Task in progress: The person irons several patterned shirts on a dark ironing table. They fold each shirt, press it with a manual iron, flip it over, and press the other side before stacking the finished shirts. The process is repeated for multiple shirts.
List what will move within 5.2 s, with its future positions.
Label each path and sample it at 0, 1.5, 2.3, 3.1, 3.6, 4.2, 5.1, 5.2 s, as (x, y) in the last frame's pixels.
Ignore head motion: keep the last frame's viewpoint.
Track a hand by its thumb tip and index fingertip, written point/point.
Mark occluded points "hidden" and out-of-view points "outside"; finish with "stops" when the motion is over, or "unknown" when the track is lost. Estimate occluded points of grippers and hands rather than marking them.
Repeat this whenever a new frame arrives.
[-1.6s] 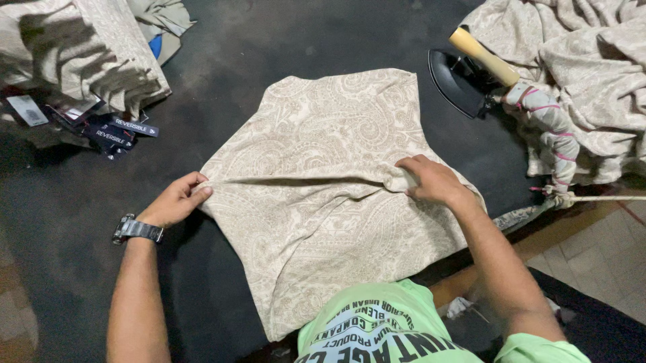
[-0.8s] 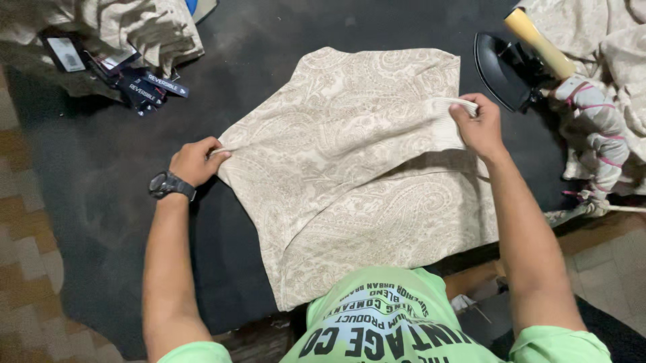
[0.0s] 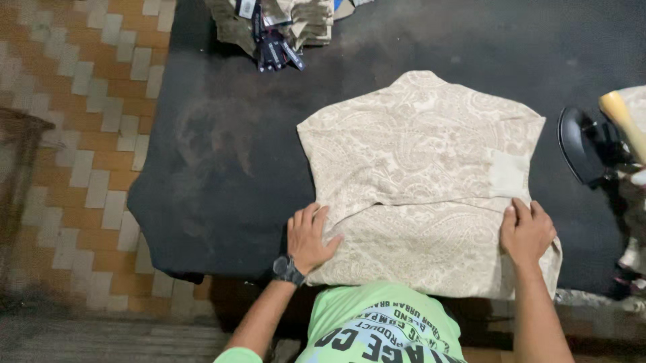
beige paisley shirt: (424, 187) (404, 190) (379, 183) (379, 186) (393, 193) (425, 176) (414, 169) (416, 169)
left hand: (334, 234)/(323, 210) (529, 162)/(515, 154) (438, 145)/(423, 132) (310, 262)/(298, 261) (343, 266)/(334, 271) (389, 136)/(380, 127) (419, 174)/(412, 155) (417, 174)/(411, 156)
right hand: (509, 208)/(514, 201) (507, 316)/(499, 310) (456, 304)/(467, 291) (439, 300)/(447, 299) (356, 314)/(357, 296) (406, 303)/(401, 295) (431, 281)/(432, 286) (433, 283)/(434, 288)

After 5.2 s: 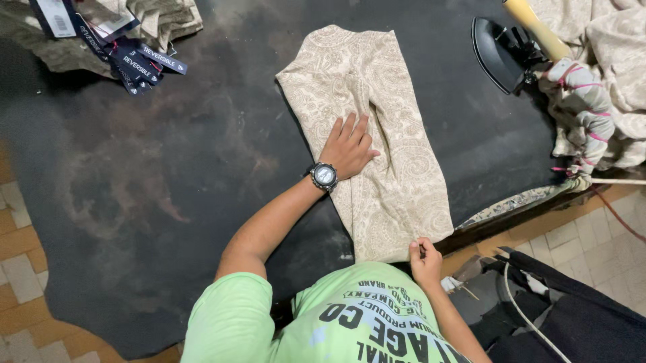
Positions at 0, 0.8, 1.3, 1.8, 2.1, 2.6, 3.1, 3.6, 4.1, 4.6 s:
beige paisley shirt: (371, 146) (366, 152) (364, 156) (369, 171) (372, 187) (384, 201) (390, 206) (387, 174) (407, 183) (395, 115)
left hand: (377, 155)/(365, 138) (332, 135)/(314, 113) (364, 262)/(355, 260) (360, 267)/(356, 270) (377, 285)/(372, 281) (392, 334)/(397, 315) (387, 299)/(386, 289) (372, 273)/(366, 275) (394, 296)/(383, 286) (350, 165)/(347, 144)
right hand: (414, 244)/(416, 247) (419, 251)/(423, 248) (435, 229)/(436, 228) (426, 249)/(422, 244) (433, 262)/(429, 257) (467, 289)/(451, 284) (452, 264)/(445, 257) (454, 236)/(452, 234) (475, 245)/(469, 236) (500, 106)/(488, 102)

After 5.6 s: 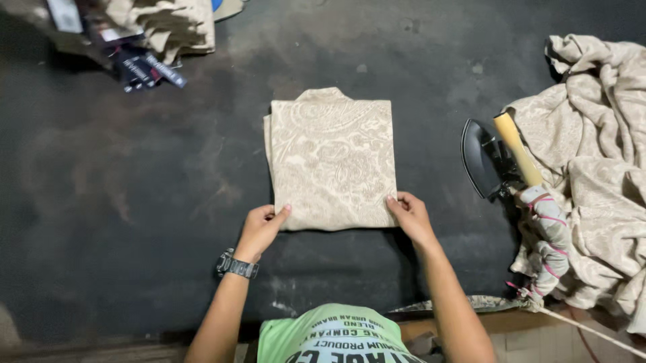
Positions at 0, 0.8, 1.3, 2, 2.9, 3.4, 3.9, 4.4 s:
beige paisley shirt: (332, 161) (332, 205) (333, 197) (335, 224) (340, 249) (350, 253) (347, 230) (337, 214)
black iron with wooden handle: (495, 156) (495, 156) (495, 156) (483, 150) (322, 175) (350, 205) (367, 266) (446, 194)
left hand: (288, 202)/(283, 217) (284, 223)/(274, 225) (267, 153)/(263, 162) (301, 280)/(296, 277) (297, 290)/(285, 276) (317, 286)/(317, 282) (272, 279)/(263, 261) (279, 192)/(267, 186)
right hand: (388, 195)/(386, 196) (390, 207)/(394, 204) (384, 129)/(387, 136) (487, 150)/(509, 150) (323, 198)/(325, 166) (358, 235)/(366, 202) (381, 308)/(378, 278) (439, 200)/(462, 182)

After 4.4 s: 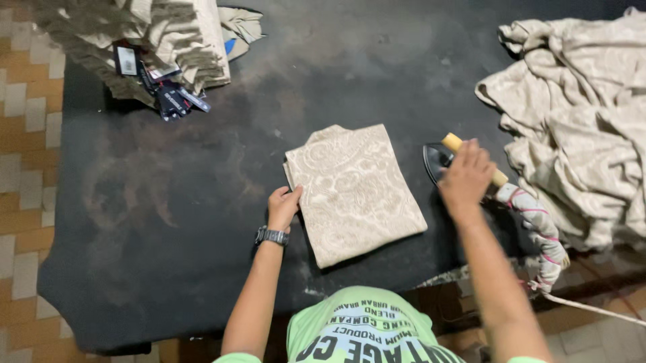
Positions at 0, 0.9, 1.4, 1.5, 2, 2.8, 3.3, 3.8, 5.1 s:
beige paisley shirt: (355, 194) (330, 183) (326, 196) (332, 198) (339, 193) (335, 185) (338, 179) (341, 204) (341, 206)
black iron with wooden handle: (452, 166) (465, 169) (465, 169) (465, 169) (465, 169) (465, 169) (460, 148) (389, 159) (309, 147)
left hand: (301, 186)/(289, 186) (273, 247)/(286, 225) (296, 225)/(292, 231) (296, 224)/(290, 227) (290, 208)/(282, 213) (268, 150)/(267, 158) (308, 236)/(298, 237) (315, 251)/(308, 253) (310, 248)/(307, 248)
right hand: (445, 167)/(461, 144) (399, 216)/(395, 201) (379, 207)/(387, 206) (383, 201)/(386, 201) (394, 188)/(400, 185) (370, 123)/(371, 138) (472, 146)/(485, 127) (400, 158)/(405, 141) (316, 145)/(285, 118)

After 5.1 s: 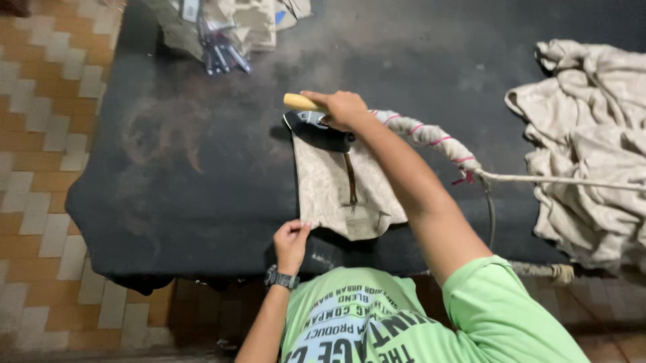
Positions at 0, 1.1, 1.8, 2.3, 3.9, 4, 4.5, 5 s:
beige paisley shirt: (343, 182) (341, 174) (344, 187) (349, 177) outside outside outside outside
black iron with wooden handle: (320, 124) (358, 198) (369, 144) (441, 191) hidden hidden (480, 163) (480, 163)
left hand: (308, 223)/(305, 223) (295, 124)/(291, 139) (309, 224)/(302, 231) (306, 227)/(297, 219) outside outside outside (357, 194)/(348, 175)
right hand: (327, 121)/(302, 91) (374, 207)/(343, 185) (381, 148)/(363, 116) (454, 208)/(445, 166) outside outside outside (373, 232)/(373, 225)

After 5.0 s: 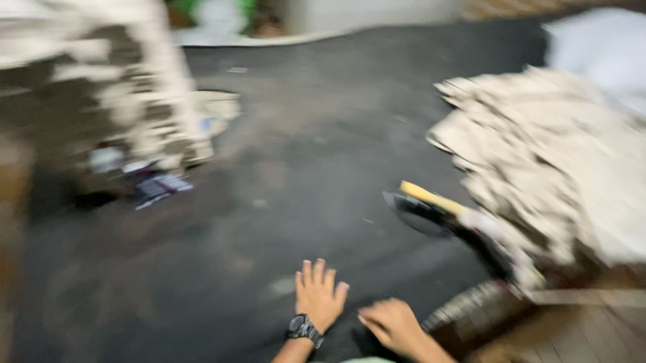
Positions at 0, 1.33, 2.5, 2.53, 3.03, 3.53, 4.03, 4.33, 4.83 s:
black iron with wooden handle: (426, 210) (426, 210) (426, 210) (426, 210) (426, 210) (426, 210) (426, 210) (426, 210) (435, 198)
beige paisley shirt: hidden outside (297, 224) (299, 224) (313, 246) (315, 271) (318, 272) (326, 278) (329, 276)
left hand: (338, 281)/(325, 265) (378, 227)/(370, 222) (190, 216)/(165, 211) (196, 212)/(174, 207) (299, 318)/(309, 309) outside outside outside (257, 230)/(239, 220)
right hand: (365, 318)/(363, 311) outside (418, 304)/(417, 297) (414, 309)/(414, 301) (449, 269)/(429, 268) (426, 300)/(436, 281) (473, 302)/(465, 305) (460, 314)/(467, 308) (453, 199)/(449, 181)

